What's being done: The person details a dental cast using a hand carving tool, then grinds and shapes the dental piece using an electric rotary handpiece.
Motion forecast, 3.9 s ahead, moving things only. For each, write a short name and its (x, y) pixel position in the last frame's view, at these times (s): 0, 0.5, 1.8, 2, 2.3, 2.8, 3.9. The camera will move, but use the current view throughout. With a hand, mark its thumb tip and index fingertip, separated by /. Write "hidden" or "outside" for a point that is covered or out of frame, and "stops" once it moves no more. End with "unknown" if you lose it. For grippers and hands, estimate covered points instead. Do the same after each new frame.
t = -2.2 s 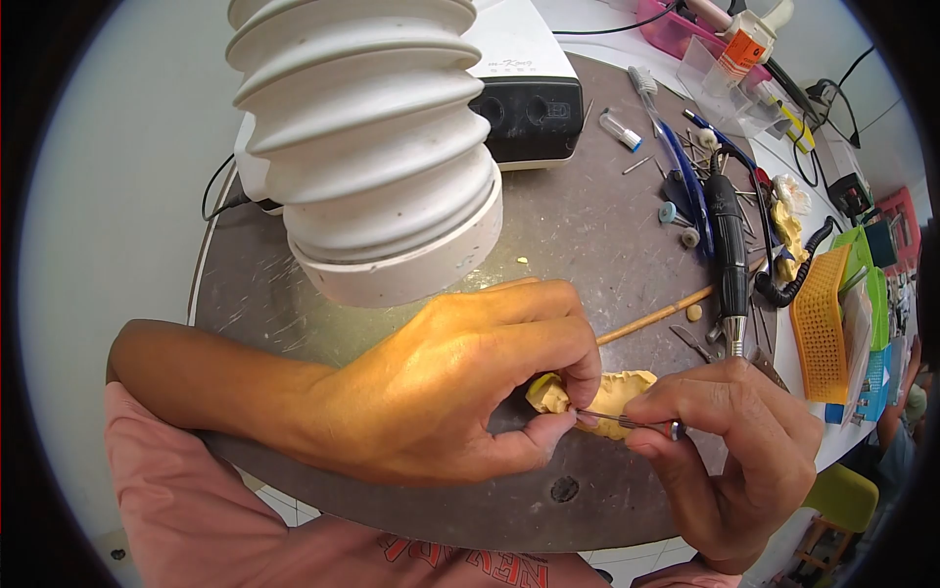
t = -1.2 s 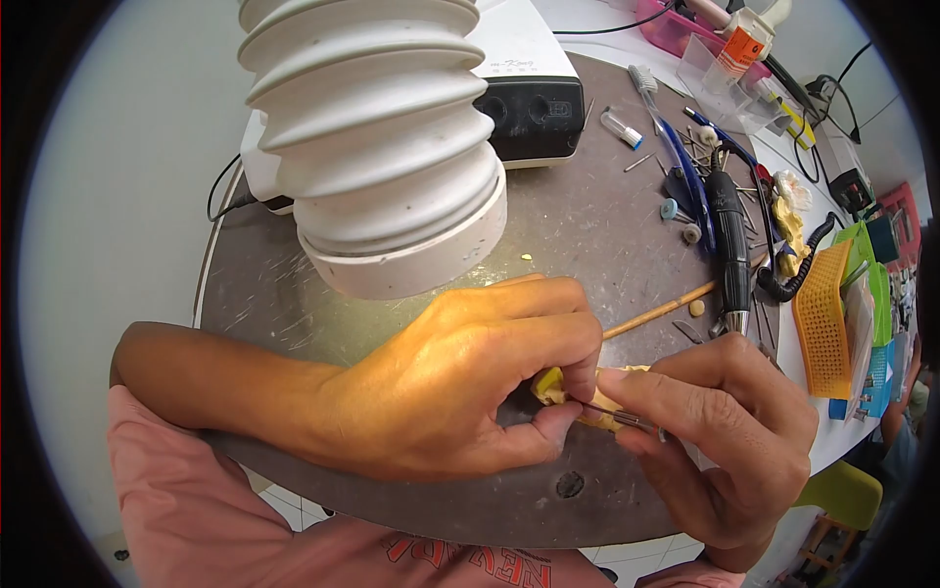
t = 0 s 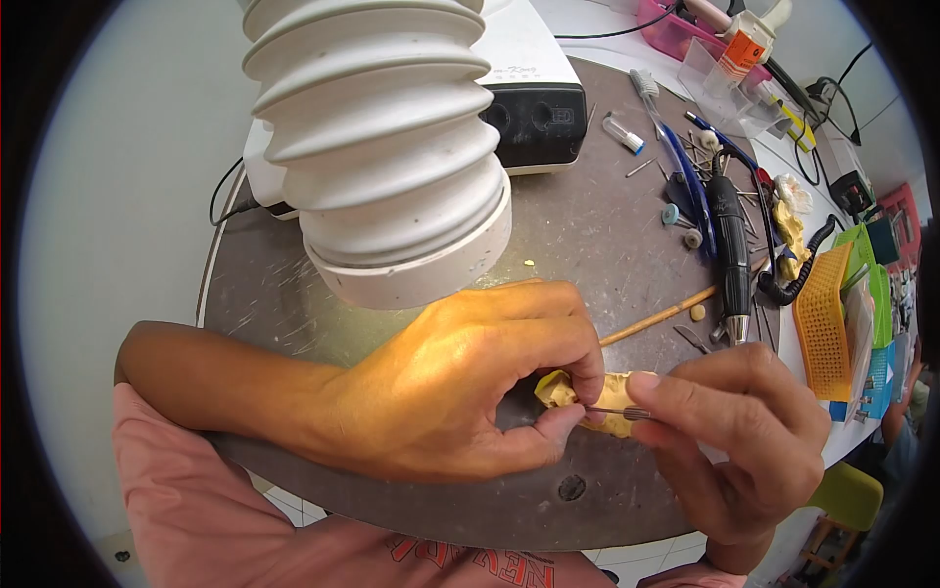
right hand: (616, 430)/(637, 376) (635, 440)/(651, 410) (596, 463)/(655, 403) (595, 463)/(669, 387) (635, 437)/(683, 390) (591, 459)/(667, 410) (611, 435)/(653, 411)

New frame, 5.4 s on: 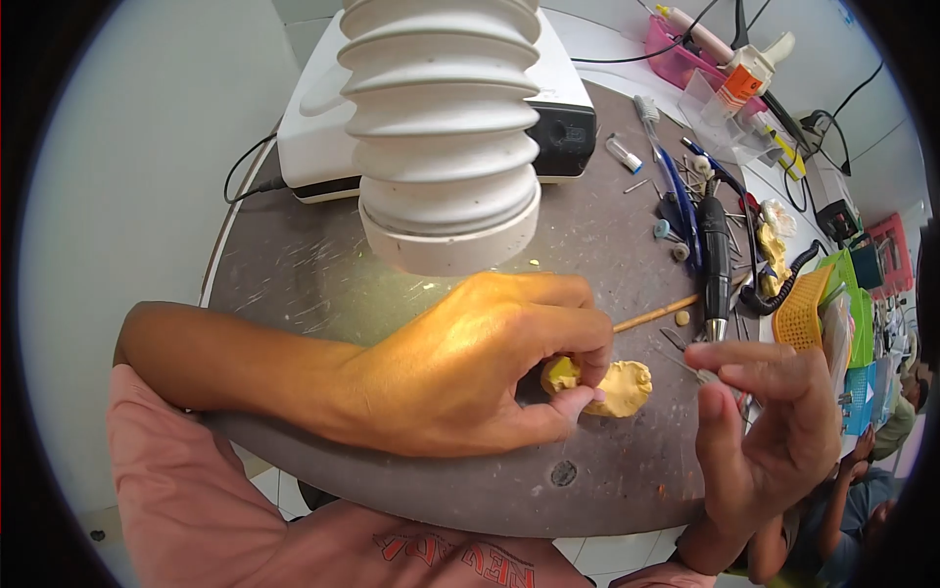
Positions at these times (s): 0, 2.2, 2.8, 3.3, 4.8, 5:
yellow dental cast: (605, 387) hidden (603, 391) (606, 391) (630, 389) (627, 394)
small metal hand tool: (708, 378) (642, 390) (647, 399) (672, 401) (742, 321) (740, 318)
right hand: (705, 385)/(733, 375) (649, 398)/(664, 378) (623, 421)/(675, 387) (665, 401)/(706, 405) (746, 321)/(762, 323) (742, 321)/(760, 323)

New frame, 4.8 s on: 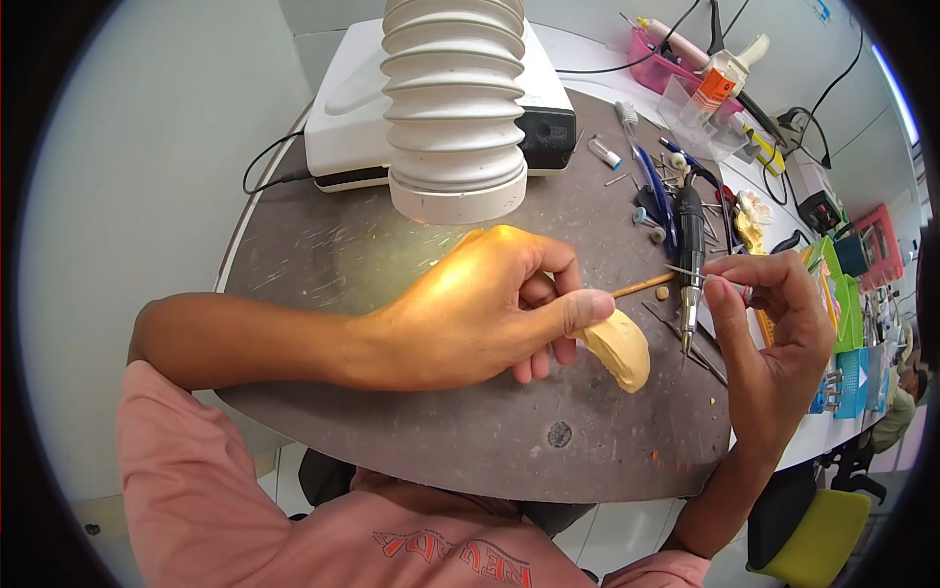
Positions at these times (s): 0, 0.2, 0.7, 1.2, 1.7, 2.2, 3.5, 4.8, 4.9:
yellow dental cast: (614, 345) (612, 351) (579, 378) (570, 382) (566, 392) (567, 389) (589, 384) (611, 235) (611, 235)
small metal hand tool: (709, 279) (708, 277) (625, 289) (565, 239) (565, 239) (565, 239) (565, 239) hidden hidden
small pink dental piece: hidden hidden (569, 376) (575, 384) (580, 390) (577, 384) (575, 396) (622, 273) (599, 284)
left hand: (603, 313)/(569, 331) (589, 339)/(574, 329) (530, 392)/(554, 364) (538, 396)/(553, 362) (535, 401)/(547, 366) (537, 396)/(545, 361) (555, 387)/(558, 370) (544, 253)/(553, 258) (549, 257)/(557, 261)
right hand: (713, 278)/(729, 281) (709, 279)/(727, 281) (642, 306)/(649, 289) (592, 401)/(595, 368) (577, 401)/(584, 381) (584, 395)/(590, 377) (578, 412)/(595, 387) (629, 292)/(634, 256) (607, 300)/(611, 268)

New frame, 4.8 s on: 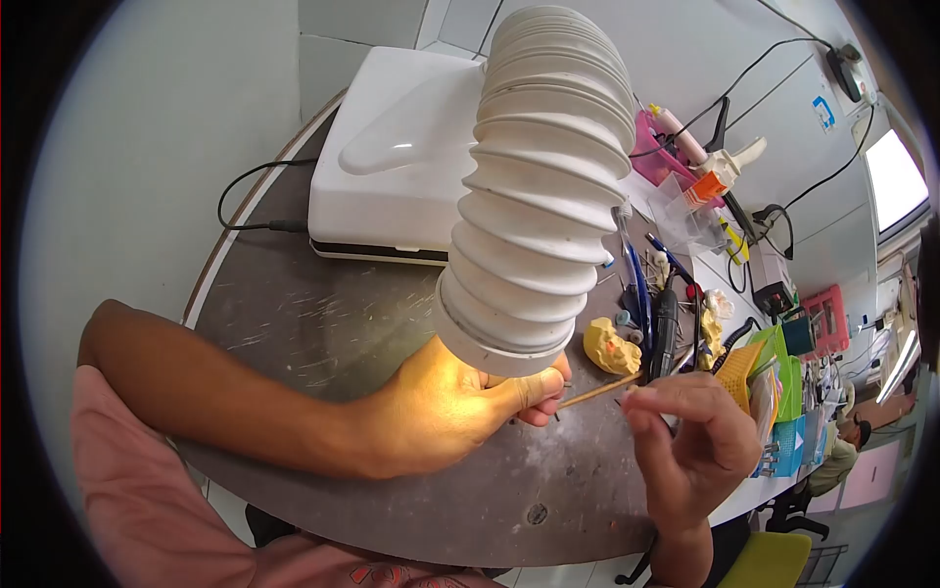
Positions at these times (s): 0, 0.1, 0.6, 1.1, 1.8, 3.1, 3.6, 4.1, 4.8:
small pink dental piece: (624, 397) (601, 403) (585, 404) (582, 403) (585, 405) (586, 397) (586, 406) (568, 403) (563, 391)
black electric rotary handpiece: (665, 334) (665, 334) (665, 334) (665, 334) (665, 334) (665, 334) (665, 334) (665, 334) (765, 334)
left hand: (561, 376)/(562, 375) (564, 380)/(565, 378) (570, 397)/(567, 395) (572, 398)/(568, 397) (567, 405)/(562, 397) (575, 394)/(571, 391) (565, 412)/(573, 392) (559, 407)/(574, 386) (553, 403)/(575, 380)
right hand: (625, 411)/(639, 388) (603, 414)/(616, 393) (586, 411)/(600, 396) (579, 411)/(591, 392) (577, 416)/(593, 393) (586, 412)/(596, 398) (598, 409)/(617, 388) (645, 372)/(678, 396) (768, 361)/(739, 363)

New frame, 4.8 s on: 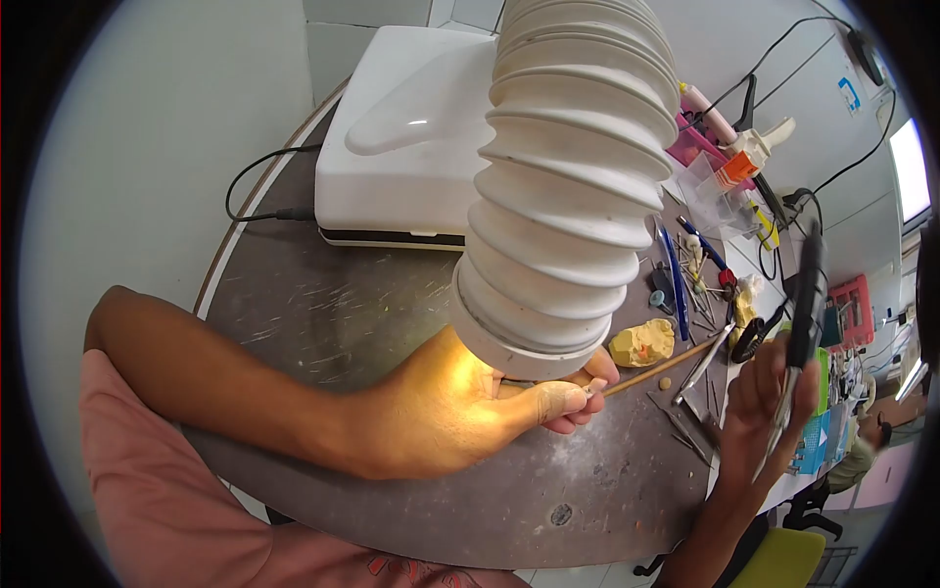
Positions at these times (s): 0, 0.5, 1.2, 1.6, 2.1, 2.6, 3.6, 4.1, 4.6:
small pink dental piece: (593, 387) (591, 371) (596, 381) (594, 385) (595, 385) (595, 384) (594, 383) (566, 386) (538, 389)
black electric rotary handpiece: (801, 326) (703, 462) (675, 483) (669, 481) (665, 477) (665, 476) (660, 486) (629, 474) (689, 466)
left hand: (583, 400)/(606, 374) (579, 381)/(591, 357) (582, 388)/(598, 365) (583, 392)/(601, 373) (581, 396)/(592, 378) unknown
right hand: (805, 357)/(774, 357) (654, 453)/(666, 404) (604, 445)/(652, 416) (596, 451)/(642, 421) (594, 449)/(642, 419) (602, 445)/(646, 415) (596, 453)/(644, 420) (574, 432)/(617, 403) (586, 406)/(635, 384)

